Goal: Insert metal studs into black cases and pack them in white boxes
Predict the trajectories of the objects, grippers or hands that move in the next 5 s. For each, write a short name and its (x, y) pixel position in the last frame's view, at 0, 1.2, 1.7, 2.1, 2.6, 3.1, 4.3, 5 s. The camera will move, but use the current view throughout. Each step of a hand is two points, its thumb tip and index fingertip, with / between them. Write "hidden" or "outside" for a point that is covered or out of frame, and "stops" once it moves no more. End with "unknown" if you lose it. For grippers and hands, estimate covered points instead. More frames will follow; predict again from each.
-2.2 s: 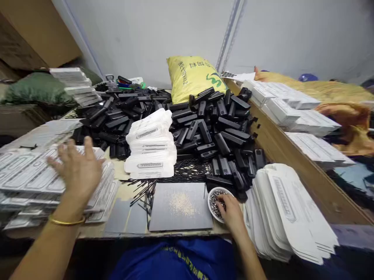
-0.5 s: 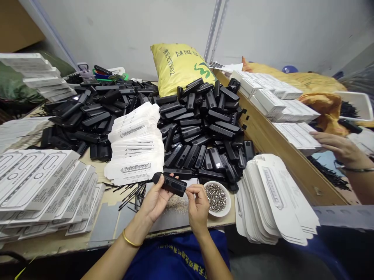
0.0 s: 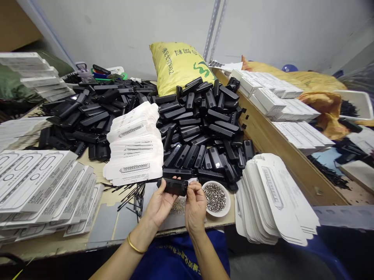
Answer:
black plastic case: (173, 186) (167, 184) (164, 177) (163, 179) (161, 180) (157, 176) (159, 181) (166, 172)
small metal stud: (188, 184) (184, 189) (184, 188) (183, 188) (183, 188) (181, 190) hidden hidden
left hand: (165, 181)/(171, 175) (159, 180)/(163, 175) (161, 176)/(159, 172) (159, 177)/(160, 172) (158, 177)/(161, 173) (160, 175)/(158, 172) (172, 183)/(167, 176) (178, 164)/(175, 164)
right hand: (190, 188)/(190, 189) (187, 192)/(185, 191) (184, 192)/(184, 194) (186, 186)/(187, 187) (185, 188)/(185, 188) (184, 192)/(183, 197) (203, 186)/(201, 186) (182, 167)/(177, 169)

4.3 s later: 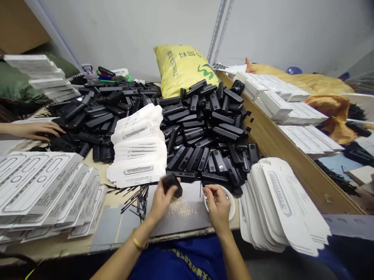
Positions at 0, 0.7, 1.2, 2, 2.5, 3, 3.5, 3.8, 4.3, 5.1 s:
black plastic case: (172, 185) (173, 172) (170, 160) (170, 160) (170, 160) (170, 160) (177, 163) (169, 176) (164, 179) (150, 188)
white printed box: (137, 171) (137, 171) (137, 167) (162, 207) (165, 221) (161, 231) (150, 191) (151, 186) (136, 190) (157, 186)
left hand: (176, 182)/(171, 175) (181, 163)/(179, 163) (150, 169)/(146, 166) (173, 189)/(179, 178) (177, 193)/(165, 174) (173, 194)/(163, 177) (161, 190)/(150, 177) (161, 187)/(154, 175) (146, 181)/(138, 174) (171, 187)/(160, 169)
right hand: (207, 186)/(205, 186) (185, 166)/(180, 168) (158, 173)/(158, 172) (184, 169)/(187, 166) (181, 176)/(180, 178) (183, 190)/(182, 189) (188, 168)/(187, 160) (172, 171)/(180, 164) (165, 182)/(157, 172) (187, 174)/(185, 177)

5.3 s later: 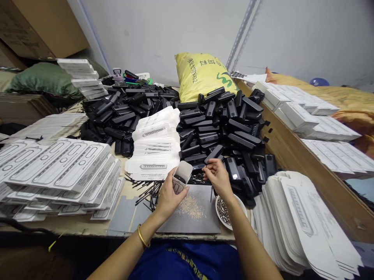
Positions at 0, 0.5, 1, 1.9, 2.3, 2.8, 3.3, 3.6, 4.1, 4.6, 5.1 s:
white printed box: (179, 181) (188, 183) (177, 186) (69, 155) stops
black plastic case: hidden hidden (194, 169) (194, 169) (186, 171) (182, 180) (181, 181) (182, 187) (179, 185) (184, 188) (183, 188)
small metal stud: hidden hidden hidden hidden (222, 189) (199, 189) (198, 190) (198, 196) (197, 193) (205, 192) (201, 191)
left hand: (187, 186)/(177, 168) (188, 191)/(187, 179) (185, 189)/(179, 172) (189, 176)/(189, 170) (188, 176)/(190, 169) (176, 173)/(177, 170) (178, 174)/(177, 173) (177, 180)/(176, 179) (173, 179)/(175, 176) (176, 181)/(182, 180) (175, 181)/(181, 180)
right hand: (204, 168)/(203, 161) (190, 173)/(192, 167) (182, 188)/(177, 181) (225, 205)/(225, 209) (226, 190)/(224, 188) (202, 192)/(200, 190) (203, 192)/(199, 195) (201, 197)/(198, 199) (202, 195)/(198, 197) (206, 193)/(206, 194) (203, 193)/(202, 194)

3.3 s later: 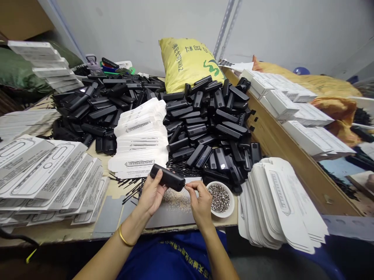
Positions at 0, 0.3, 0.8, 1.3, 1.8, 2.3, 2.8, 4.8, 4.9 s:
black plastic case: (168, 177) (169, 183) (166, 181) (171, 184) (170, 183) (181, 188) (182, 172) stops
white printed box: (138, 163) (138, 163) (138, 163) (138, 163) (138, 163) (138, 163) (137, 166) (172, 215) (162, 208)
left hand: (164, 170)/(163, 169) (164, 176)/(162, 175) (159, 175)/(161, 172) (163, 177)/(168, 176) (162, 178)/(167, 176) (180, 196)/(177, 183) (157, 172)/(155, 163) unknown
right hand: (190, 186)/(186, 189) (189, 192)/(186, 193) (189, 189)/(185, 192) (193, 187)/(193, 188) (190, 187)/(189, 188) (208, 191)/(210, 186) (163, 176)/(162, 177) (187, 185)/(184, 186) (177, 186)/(176, 183)

